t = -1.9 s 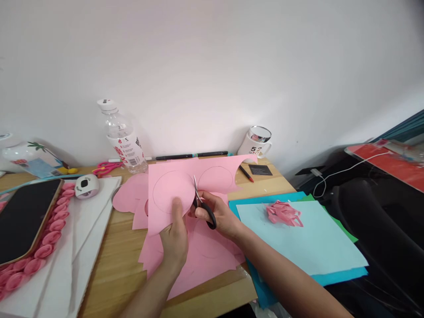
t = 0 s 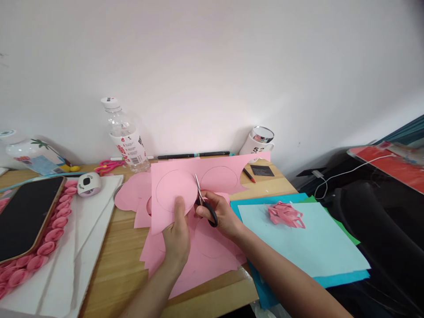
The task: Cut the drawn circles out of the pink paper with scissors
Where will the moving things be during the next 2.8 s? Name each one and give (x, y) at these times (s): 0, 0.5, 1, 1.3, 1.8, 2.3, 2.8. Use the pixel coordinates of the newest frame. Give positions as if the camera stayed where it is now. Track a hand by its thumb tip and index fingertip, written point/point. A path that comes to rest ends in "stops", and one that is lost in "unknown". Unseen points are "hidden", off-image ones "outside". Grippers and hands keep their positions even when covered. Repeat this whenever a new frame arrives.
left hand: (182, 196)/(180, 193) (180, 195)/(181, 194) (181, 196)/(177, 192) (181, 196)/(177, 191) (180, 196)/(180, 194) (191, 197)/(183, 196) (191, 197)/(182, 191)

